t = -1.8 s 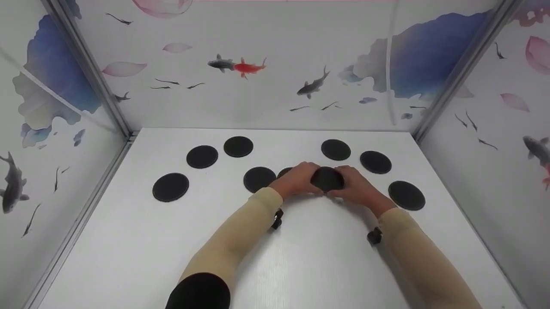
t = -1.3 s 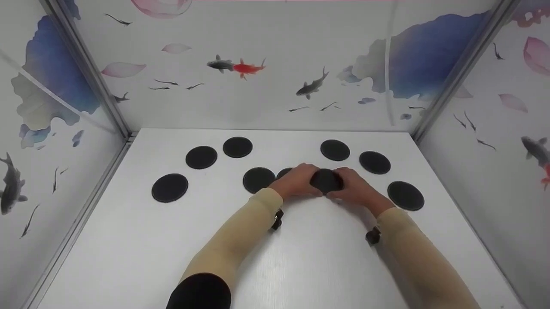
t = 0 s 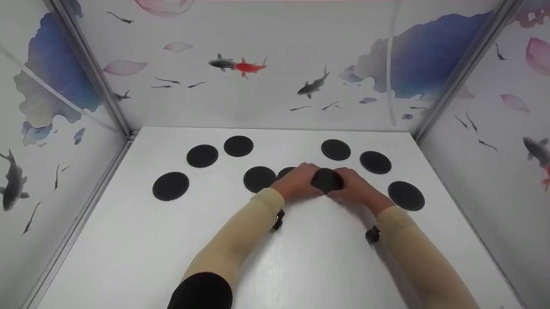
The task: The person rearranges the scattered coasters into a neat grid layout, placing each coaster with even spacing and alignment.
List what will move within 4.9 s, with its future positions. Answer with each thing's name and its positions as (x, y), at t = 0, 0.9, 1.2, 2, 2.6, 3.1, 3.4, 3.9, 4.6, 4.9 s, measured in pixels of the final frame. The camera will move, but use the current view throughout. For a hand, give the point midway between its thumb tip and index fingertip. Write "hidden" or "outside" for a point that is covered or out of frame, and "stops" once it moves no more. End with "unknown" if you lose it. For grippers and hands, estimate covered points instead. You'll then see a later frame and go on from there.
left hand: (325, 187) (320, 178) (309, 174) (272, 183) (253, 183) (218, 178) (196, 175) (167, 175) (165, 178) (166, 184)
right hand: (333, 185) (334, 183) (334, 176) (326, 184) (313, 184) (287, 185) (276, 185) (248, 181) (210, 181) (197, 182)

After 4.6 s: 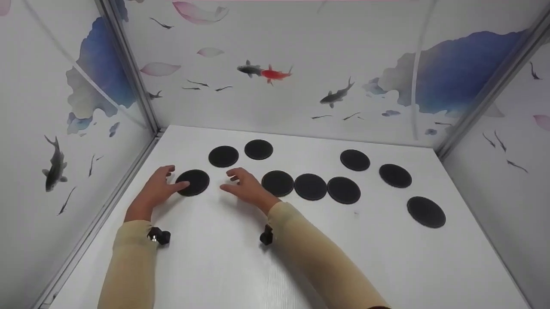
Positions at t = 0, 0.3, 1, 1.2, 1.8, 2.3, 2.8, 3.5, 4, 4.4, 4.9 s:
round black coaster: (192, 182) (192, 182) (192, 182) (192, 182) (192, 183) (193, 183) (195, 181) (202, 177) (217, 178) (228, 181) (242, 184)
left hand: (188, 175) (188, 180) (191, 184) (191, 184) (192, 184) (192, 185) (195, 184) (200, 180) (215, 181) (228, 183) (240, 187)
right hand: (230, 180) (217, 180) (212, 183) (208, 185) (207, 184) (204, 186) (206, 184) (216, 177) (230, 179) (242, 182) (255, 186)

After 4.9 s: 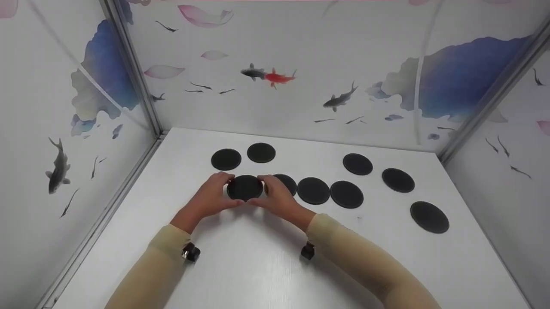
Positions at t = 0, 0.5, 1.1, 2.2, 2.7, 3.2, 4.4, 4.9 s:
round black coaster: (245, 188) (259, 195) (272, 203) (280, 212) stops
left hand: (243, 190) (258, 198) (271, 205) (279, 215) stops
right hand: (258, 190) (272, 197) (286, 205) (292, 215) (290, 219) stops

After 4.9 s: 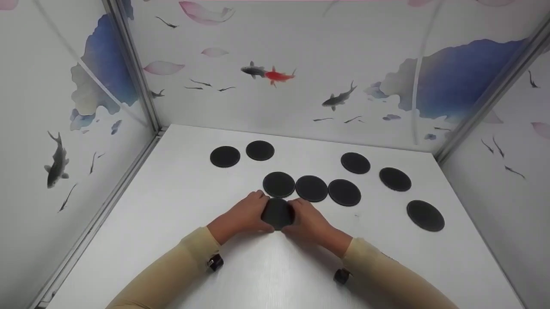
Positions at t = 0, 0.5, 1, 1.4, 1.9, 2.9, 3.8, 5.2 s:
left hand: (276, 216) (276, 215) (277, 209) (283, 204) stops
right hand: (289, 217) (289, 217) (291, 213) (297, 208) (308, 207) (359, 204) (435, 216) (429, 216)

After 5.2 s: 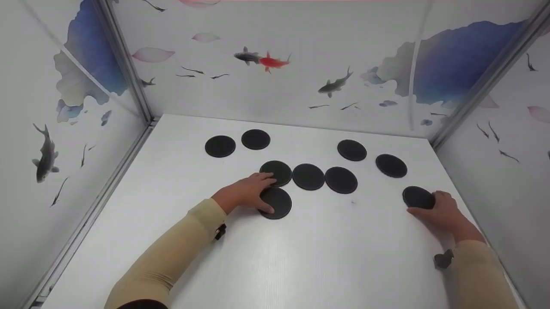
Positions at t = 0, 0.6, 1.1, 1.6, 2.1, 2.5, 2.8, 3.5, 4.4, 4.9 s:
round black coaster: (419, 199) (418, 199) (417, 198) (414, 197) (400, 193) (381, 193) (369, 194) (347, 197) (322, 202) (315, 204)
right hand: (424, 202) (422, 201) (418, 202) (415, 201) (400, 199) (384, 196) (370, 198) (349, 200) (326, 204) (318, 205)

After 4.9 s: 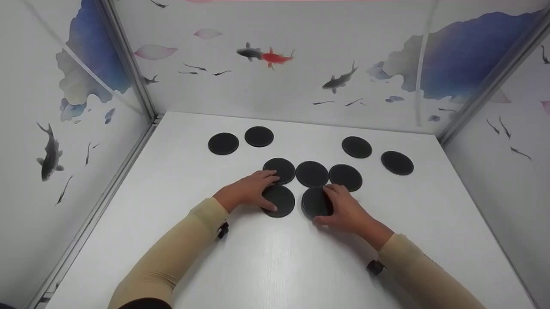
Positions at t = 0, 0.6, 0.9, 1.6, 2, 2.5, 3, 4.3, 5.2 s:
right hand: (322, 203) (318, 204) (317, 205) (316, 204) (315, 202) (315, 203) (315, 202) (331, 196) (361, 180)

